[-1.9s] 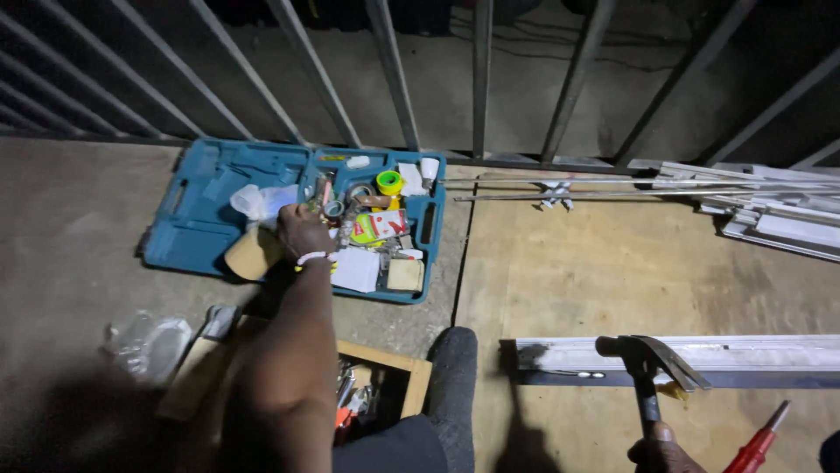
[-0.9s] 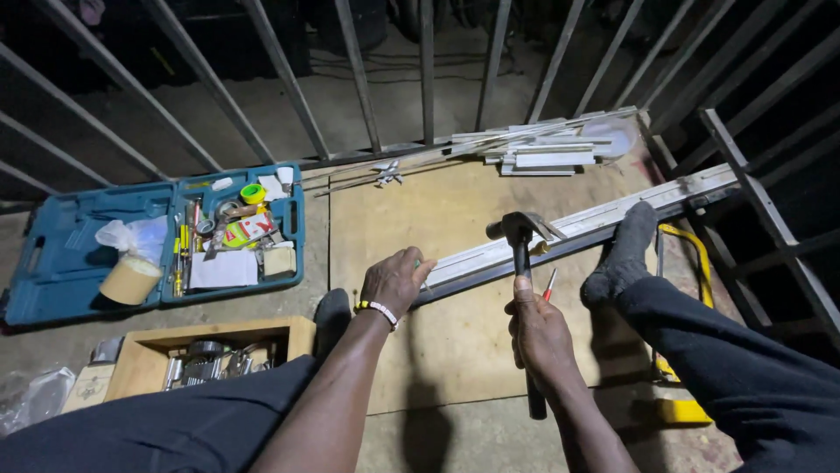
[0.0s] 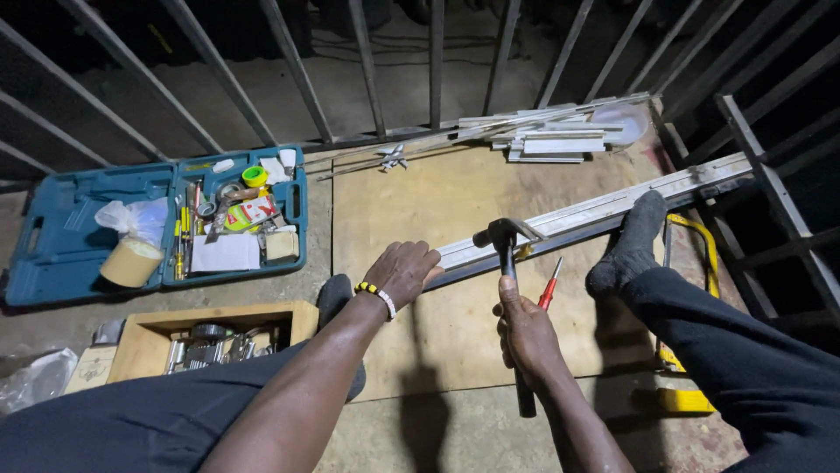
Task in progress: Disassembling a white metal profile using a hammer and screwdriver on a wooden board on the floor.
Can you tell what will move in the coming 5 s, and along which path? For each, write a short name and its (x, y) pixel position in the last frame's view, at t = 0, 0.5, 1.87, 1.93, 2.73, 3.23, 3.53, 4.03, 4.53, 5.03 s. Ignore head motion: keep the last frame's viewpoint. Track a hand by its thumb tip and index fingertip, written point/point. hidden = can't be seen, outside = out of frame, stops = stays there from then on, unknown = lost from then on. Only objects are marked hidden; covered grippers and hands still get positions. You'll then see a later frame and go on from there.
claw hammer: (509, 281) (503, 284) (479, 288) (461, 292) (543, 226) (501, 232) (482, 263) (472, 268) (471, 264) (475, 319)
long white metal profile: (580, 223) (583, 219) (579, 221) (580, 218) (527, 228) (587, 211) (573, 216) (568, 222) stops
left hand: (441, 269)/(429, 263) (444, 271)/(429, 268) (440, 271)/(431, 260) (438, 271)/(430, 260) (435, 268)/(426, 259) (430, 273)/(420, 263) (399, 274)/(419, 262) (407, 270)/(418, 262) (413, 257)/(413, 257) (402, 268)/(415, 259)
right hand: (506, 278)/(497, 316) (500, 283)/(492, 320) (481, 314)/(472, 324) (474, 315)/(468, 326) (526, 285)/(516, 292) (503, 263)/(488, 294) (488, 282)/(477, 319) (479, 285)/(468, 320) (477, 277)/(465, 313) (477, 324)/(469, 353)

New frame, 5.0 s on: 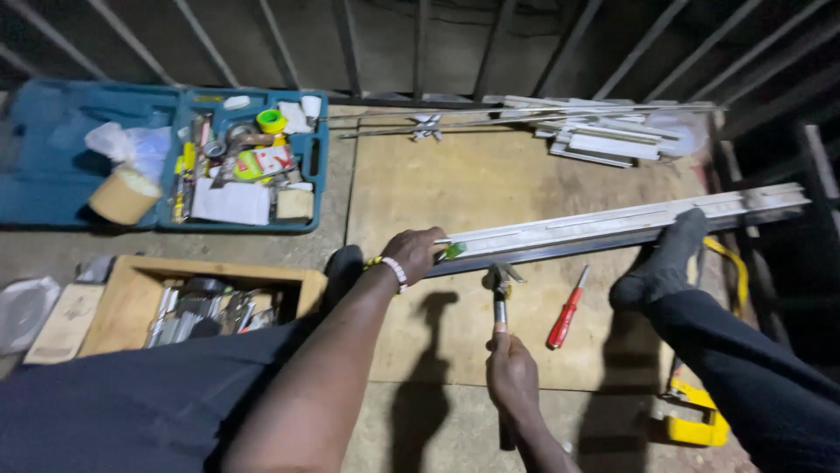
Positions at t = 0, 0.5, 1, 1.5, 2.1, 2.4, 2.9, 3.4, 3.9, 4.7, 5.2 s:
claw hammer: (500, 319) (507, 307) (512, 303) (511, 306) (497, 311) (470, 314) (459, 318) (463, 312) (447, 298) (473, 245) (467, 276)
long white metal profile: (606, 230) (605, 230) (606, 230) (606, 232) (609, 233) (618, 242) (606, 237) (592, 229) (595, 229) (587, 229) (592, 235)
left hand: (429, 250)/(443, 243) (406, 257)/(432, 246) (400, 265)/(417, 259) (390, 276)/(407, 265) (398, 283)/(407, 276) (397, 262)/(400, 260) (410, 267)/(414, 257) (405, 260)/(399, 253) (401, 256)/(406, 256) (409, 256)/(401, 251) (404, 260)/(397, 261)
right hand: (503, 325)/(486, 352) (512, 312)/(493, 339) (514, 308)/(495, 338) (514, 314)/(493, 344) (499, 322)/(483, 354) (474, 334)/(466, 360) (465, 327)/(461, 345) (471, 325)/(473, 338) (460, 312)/(461, 333) (479, 279)/(460, 302) (469, 291)/(453, 318)

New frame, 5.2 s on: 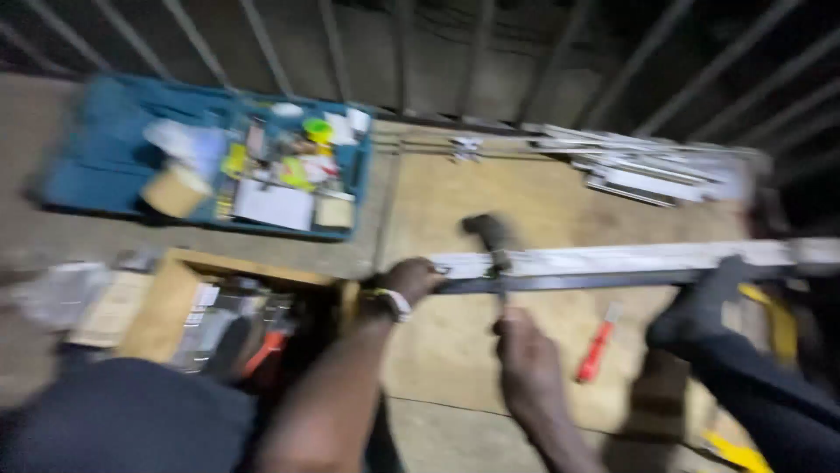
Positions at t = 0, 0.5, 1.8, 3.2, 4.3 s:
claw hammer: (503, 292) (480, 299) (516, 287) (493, 341) (495, 328)
long white metal profile: (630, 263) (629, 261) (641, 258) (646, 259) (648, 257)
left hand: (434, 270)/(427, 270) (434, 280)/(440, 274) (436, 267)/(431, 260) (423, 278)/(419, 295) (435, 257)/(437, 260)
right hand: (504, 307)/(485, 332) (494, 311)/(477, 342) (512, 284)/(499, 315) (497, 343)/(490, 374) (499, 328)/(493, 368)

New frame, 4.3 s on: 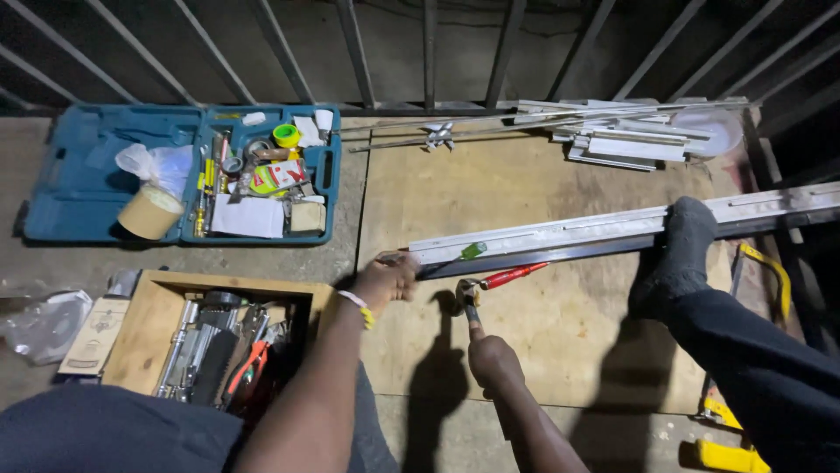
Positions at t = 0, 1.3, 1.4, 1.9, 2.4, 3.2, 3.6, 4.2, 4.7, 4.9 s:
claw hammer: (474, 322) (476, 323) (474, 318) (472, 325) (480, 297) (472, 270) (611, 195) (539, 185) (520, 225) (613, 320)
long white metal profile: (619, 233) (623, 233) (622, 228) (628, 230) (616, 222) (627, 213) (606, 232) (621, 220) (616, 244) (632, 234)
flat slotted metal bracket: (396, 258) (424, 269) (424, 263) (431, 259) hidden hidden (445, 260) (443, 256) (448, 264) (450, 267)
left hand: (406, 257)/(409, 259) (426, 267)/(425, 263) (425, 267)/(425, 263) (430, 261)/(430, 254) (437, 261)/(437, 256) (444, 264)/(439, 265) stops
right hand: (476, 322)/(476, 363) (477, 319)/(469, 364) (476, 320)/(468, 364) (476, 328)/(478, 366) (486, 318)/(479, 345) (476, 296)/(474, 313) (575, 260)/(538, 283) (537, 255)/(515, 281) (537, 264)/(511, 289) (531, 317)/(519, 328)

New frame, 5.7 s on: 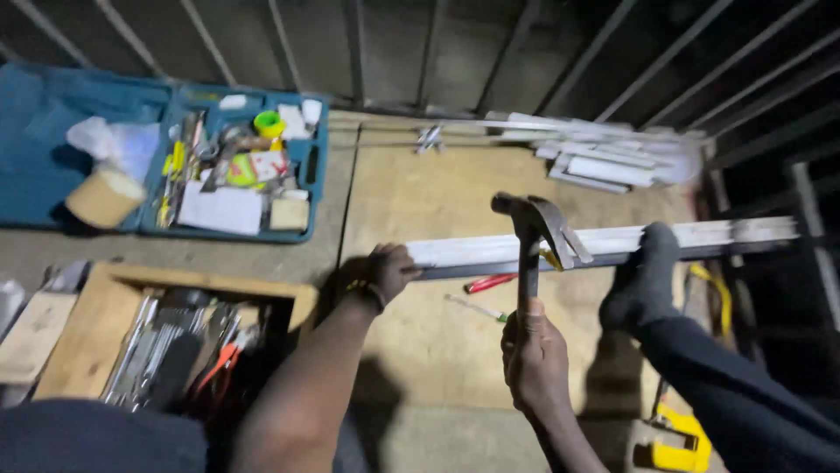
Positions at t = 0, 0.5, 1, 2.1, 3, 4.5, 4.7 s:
claw hammer: (529, 279) (515, 297) (503, 305) (493, 270) (448, 340) (460, 376) (454, 372)
long white metal profile: (598, 247) (611, 257) (607, 266) (597, 239) (570, 279) (613, 265) (611, 261)
flat slotted metal bracket: (434, 266) (432, 258) (418, 291) (424, 265) hidden hidden hidden
left hand: (424, 273)/(416, 266) (424, 280)/(417, 275) (411, 298)/(408, 293) (421, 294)/(412, 283) (354, 272)/(374, 273) (448, 291)/(418, 287) (435, 276)/(412, 272)
right hand: (543, 307)/(514, 349) (527, 323)/(500, 364) (513, 314)/(489, 358) (503, 358)/(491, 362) (467, 357)/(460, 380) (466, 403)/(477, 410) (460, 409)/(468, 416)

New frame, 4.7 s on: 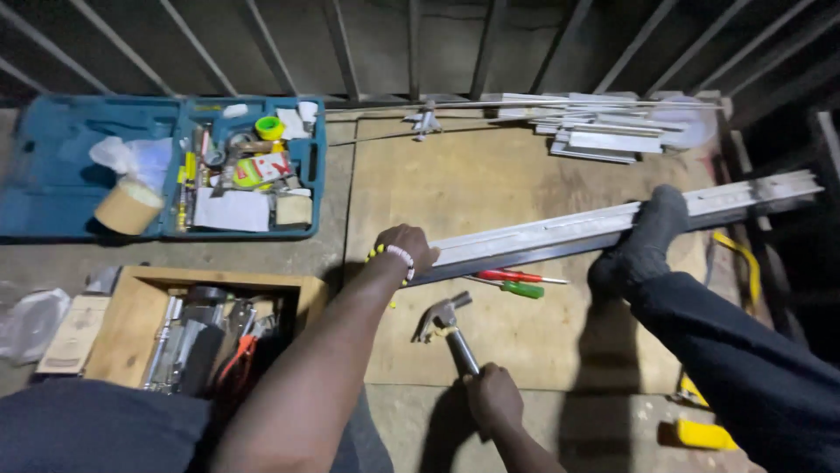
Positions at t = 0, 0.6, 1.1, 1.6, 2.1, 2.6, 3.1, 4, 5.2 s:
claw hammer: (462, 352) (461, 372) (461, 368) (464, 368) (460, 369) (459, 370) (457, 368) (463, 369) (454, 384)
long white metal profile: (610, 227) (610, 228) (591, 218) (587, 219) (588, 231) (596, 235) (597, 229) (582, 234) (590, 220)
flat slotted metal bracket: hidden (416, 231) (409, 210) (412, 210) (410, 228) (411, 237) (404, 231) (361, 260) (324, 110)
left hand: (434, 259)/(413, 257) (431, 205)/(406, 199) (409, 218)/(400, 237) (414, 217)/(402, 229) (418, 229)/(401, 246) (417, 211)/(412, 227) (414, 217)/(401, 219) (354, 236)/(342, 238) (290, 42)/(320, 43)
right hand: (470, 387)/(480, 394) (467, 387)/(474, 389) (465, 395)/(474, 387) (464, 394)/(474, 384) (461, 387)/(471, 377) (461, 384)/(471, 375) (460, 378)/(470, 370) (461, 335)/(469, 327) (492, 255)/(490, 217)

